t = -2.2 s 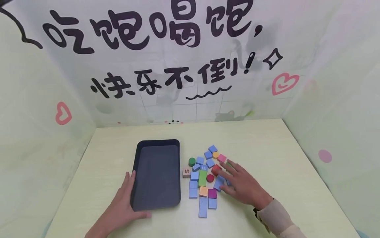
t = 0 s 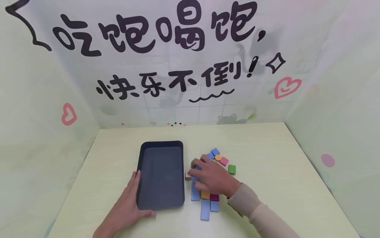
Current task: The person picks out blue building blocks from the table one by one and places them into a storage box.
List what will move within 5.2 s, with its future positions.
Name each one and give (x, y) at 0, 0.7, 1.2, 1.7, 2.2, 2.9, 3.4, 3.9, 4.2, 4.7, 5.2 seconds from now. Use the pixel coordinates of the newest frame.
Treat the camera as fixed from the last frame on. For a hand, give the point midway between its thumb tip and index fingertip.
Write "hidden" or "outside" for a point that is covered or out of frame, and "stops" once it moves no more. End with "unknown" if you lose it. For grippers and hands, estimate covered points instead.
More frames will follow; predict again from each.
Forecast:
long flat blue block: (197, 175) (165, 191) (164, 194) (166, 192) stops
small square blue block: hidden (232, 184) (232, 184) (232, 184) (232, 184) (232, 184) (233, 185) (232, 184) (231, 183) (217, 178) (189, 172)
left hand: (143, 190) (143, 190) (143, 190) (143, 190) (143, 191) (143, 191) (143, 191) (141, 191) (138, 190) (133, 178) (134, 181)
right hand: (188, 177) (158, 190) (157, 199) (157, 191) (186, 171) (220, 184) (222, 188) (222, 186) (221, 183) (207, 179) (180, 172)

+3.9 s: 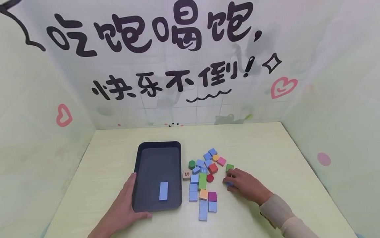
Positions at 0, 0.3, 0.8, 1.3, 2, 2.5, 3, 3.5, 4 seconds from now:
small square blue block: (230, 184) (228, 183) (215, 178) (187, 173) (165, 171) stops
left hand: (138, 192) (135, 191) (130, 180) (130, 182) (129, 183) (130, 183) (130, 184) (131, 179) (130, 168)
right hand: (220, 187) (219, 184) (205, 179) (178, 173) (158, 170) (158, 174) (158, 175) (167, 160) (186, 164)

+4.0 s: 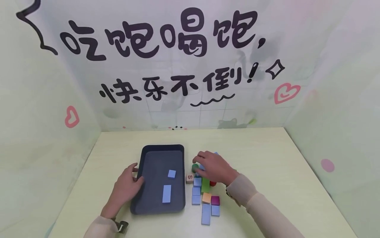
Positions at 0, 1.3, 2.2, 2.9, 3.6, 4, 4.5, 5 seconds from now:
blue cube block: (197, 182) (197, 181) (197, 182) (196, 180) (188, 176) hidden hidden hidden
right hand: (190, 166) (189, 181) (188, 181) (187, 178) (182, 174) (169, 173) (152, 181) (152, 185)

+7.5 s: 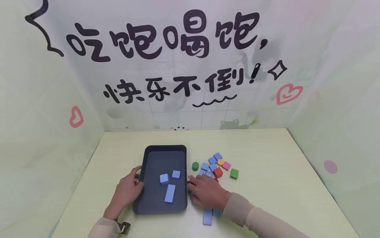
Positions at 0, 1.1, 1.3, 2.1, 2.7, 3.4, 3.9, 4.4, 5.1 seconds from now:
small square blue block: (193, 193) (193, 193) hidden hidden hidden hidden (167, 171) stops
right hand: (185, 192) (185, 189) (184, 187) (168, 168) (157, 169) (159, 171) (162, 168) (175, 169) (194, 174)

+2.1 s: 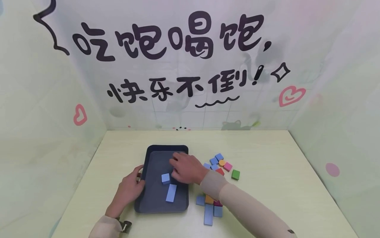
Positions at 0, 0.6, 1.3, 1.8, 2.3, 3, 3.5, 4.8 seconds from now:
right hand: (170, 168) (159, 169) (161, 170) (164, 168) (177, 169) (196, 174) (192, 176) (185, 171)

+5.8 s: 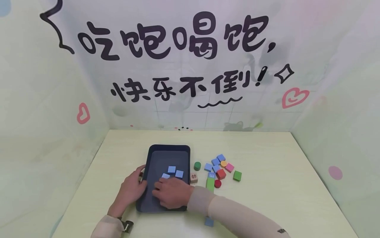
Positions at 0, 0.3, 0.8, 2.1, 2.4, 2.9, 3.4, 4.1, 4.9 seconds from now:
small square blue block: (208, 167) (208, 167) (208, 167) hidden hidden (207, 168) hidden hidden (179, 165)
right hand: (154, 197) (154, 197) (154, 196) (197, 163) (199, 164) (199, 165) (197, 163) (181, 163) (173, 168)

